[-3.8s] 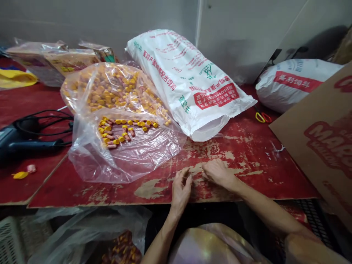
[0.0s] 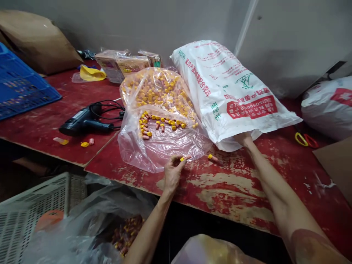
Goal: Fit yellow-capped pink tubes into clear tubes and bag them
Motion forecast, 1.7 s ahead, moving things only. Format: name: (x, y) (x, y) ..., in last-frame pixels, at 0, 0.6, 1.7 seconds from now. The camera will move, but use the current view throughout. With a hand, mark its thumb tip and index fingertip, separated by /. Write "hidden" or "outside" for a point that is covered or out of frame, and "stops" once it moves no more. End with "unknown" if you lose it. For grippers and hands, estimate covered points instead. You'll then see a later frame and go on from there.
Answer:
yellow-capped pink tube: (184, 158) (211, 172) (207, 176)
clear plastic tube: hidden (223, 175) (211, 180)
left hand: (185, 160)/(180, 158) (212, 174)/(208, 167) (206, 179)/(210, 172)

